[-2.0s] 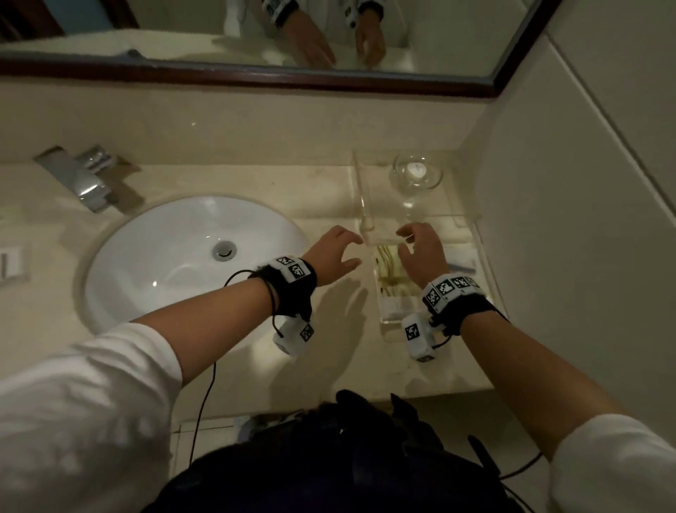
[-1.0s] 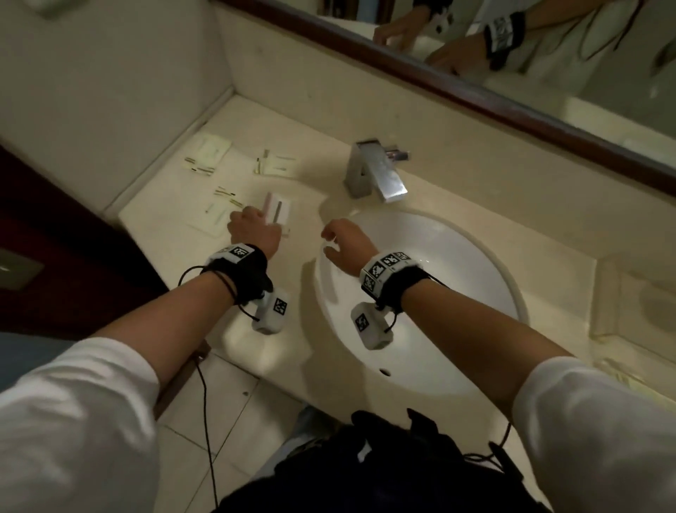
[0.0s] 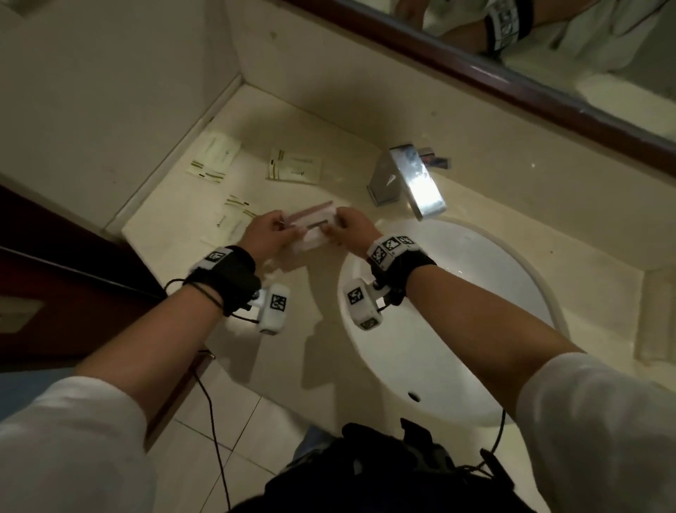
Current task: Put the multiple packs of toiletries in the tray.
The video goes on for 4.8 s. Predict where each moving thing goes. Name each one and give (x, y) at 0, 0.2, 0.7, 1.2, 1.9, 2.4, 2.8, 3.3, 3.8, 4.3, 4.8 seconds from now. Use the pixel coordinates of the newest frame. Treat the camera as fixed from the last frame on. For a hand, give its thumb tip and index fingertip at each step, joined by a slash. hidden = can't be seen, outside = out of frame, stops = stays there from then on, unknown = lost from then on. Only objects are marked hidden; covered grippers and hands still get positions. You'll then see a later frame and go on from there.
white toiletry pack with pink stripe: (312, 224) (348, 242) (477, 305) (668, 422) outside outside outside outside outside outside outside
left hand: (306, 228)/(293, 231) (338, 245)/(334, 248) (474, 310)/(468, 308) (665, 424)/(666, 427) outside outside outside outside outside outside (563, 342)/(559, 339)
right hand: (321, 224)/(331, 229) (362, 250)/(357, 250) (504, 321)/(490, 319) outside outside outside outside outside outside outside (617, 380)/(599, 372)

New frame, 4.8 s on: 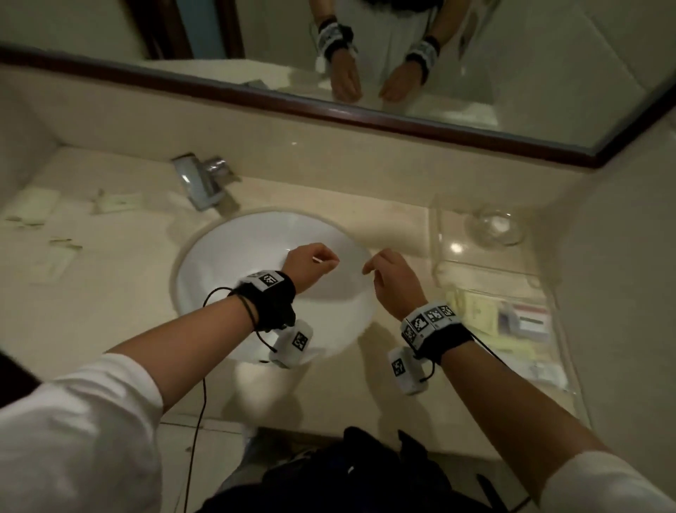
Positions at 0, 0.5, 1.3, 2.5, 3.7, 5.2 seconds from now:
pale yellow striped sachet: (55, 260) (55, 260) (46, 249) (341, 277) (490, 312) (500, 319)
left hand: (337, 263)/(338, 262) (126, 250)/(126, 249) (54, 263)/(39, 256) (330, 265)/(329, 266) (468, 318)/(459, 307) (473, 331)/(480, 304)
right hand: (383, 278)/(368, 276) (178, 266)/(167, 266) (58, 250)/(67, 223) (356, 280)/(357, 284) (503, 321)/(501, 319) (494, 343)/(504, 333)

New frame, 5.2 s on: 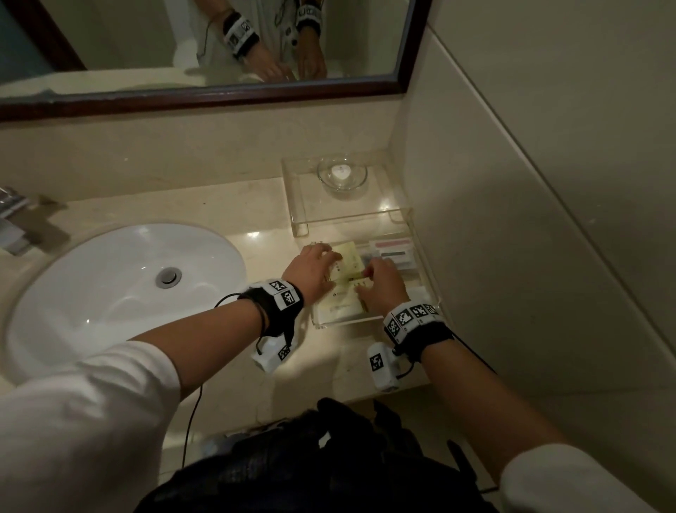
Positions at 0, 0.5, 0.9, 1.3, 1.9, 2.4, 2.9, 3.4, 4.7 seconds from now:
pale yellow striped sachet: outside outside outside outside outside outside outside outside (370, 276)
left hand: (335, 283)/(337, 255) (329, 277)/(338, 252) (300, 270)/(305, 252) (132, 294)/(133, 277) outside outside outside outside (347, 269)/(347, 279)
right hand: (357, 287)/(365, 274) (343, 304)/(345, 286) (307, 269)/(309, 268) (145, 288)/(149, 287) outside outside outside outside (392, 267)/(400, 260)

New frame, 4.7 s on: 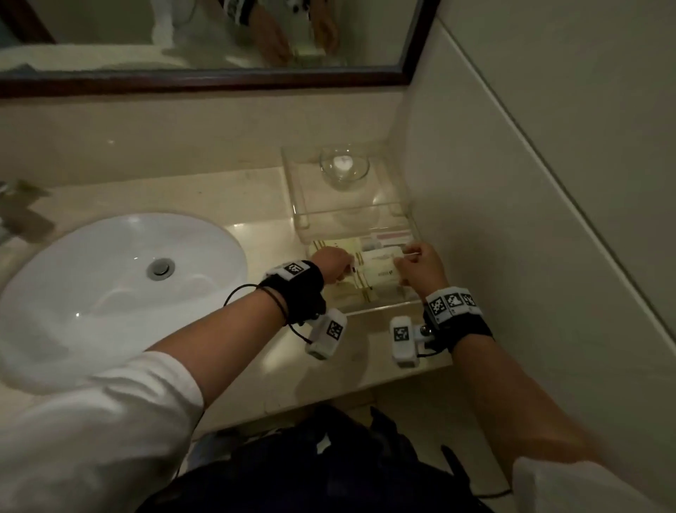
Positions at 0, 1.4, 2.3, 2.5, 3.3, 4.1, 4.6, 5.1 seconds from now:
pale yellow striped sachet: (378, 268) (398, 278) stops
left hand: (353, 261)/(354, 271) (391, 286)/(398, 273) (95, 268)/(96, 267) outside outside outside outside outside
right hand: (396, 259)/(404, 252) (410, 284)/(407, 275) (118, 268)/(102, 266) outside outside outside outside outside

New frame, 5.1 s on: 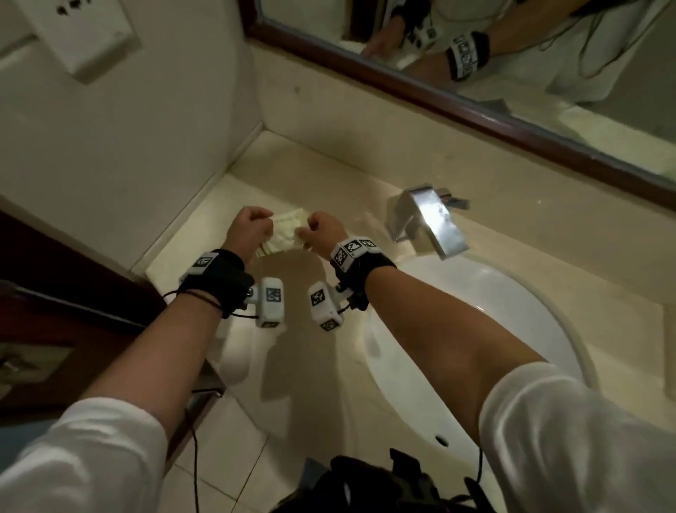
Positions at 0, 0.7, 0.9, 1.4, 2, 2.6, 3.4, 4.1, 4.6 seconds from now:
pale yellow striped sachet: (283, 232) (480, 359) (580, 400) outside outside outside outside outside outside
left hand: (271, 227)/(273, 214) (475, 366)/(491, 363) (593, 416)/(607, 410) outside outside outside outside outside outside
right hand: (296, 230)/(307, 232) (511, 372)/(523, 383) (622, 420)/(652, 438) outside outside outside outside outside outside

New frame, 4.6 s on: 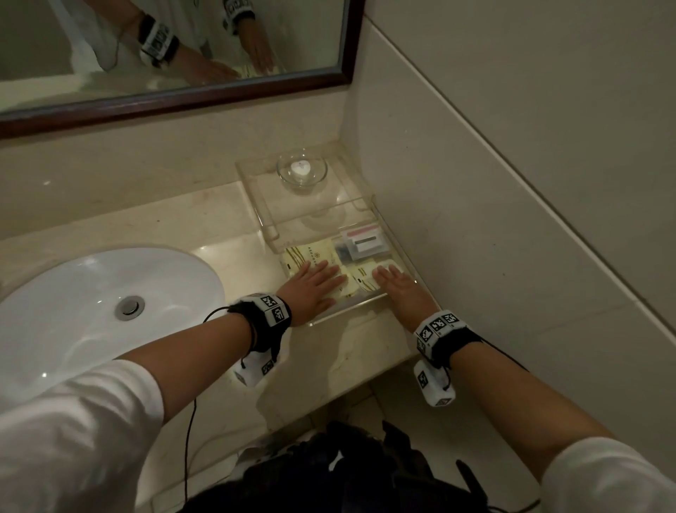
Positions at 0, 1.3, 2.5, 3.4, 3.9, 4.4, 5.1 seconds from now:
pale yellow striped sachet: (340, 289) (340, 289) (340, 289) (340, 289) (340, 289) (331, 278) (345, 282)
left hand: (339, 297)/(345, 271) (341, 262)/(354, 244) (330, 293)/(336, 264) (328, 281)/(328, 249) (327, 295)/(333, 263) (325, 283)/(326, 263) (332, 301)/(346, 277)
right hand: (402, 294)/(376, 267) (394, 280)/(389, 278) (376, 279)/(374, 257) (386, 276)/(383, 272) (379, 288)/(378, 284) (341, 297)/(336, 293) (371, 285)/(361, 267)

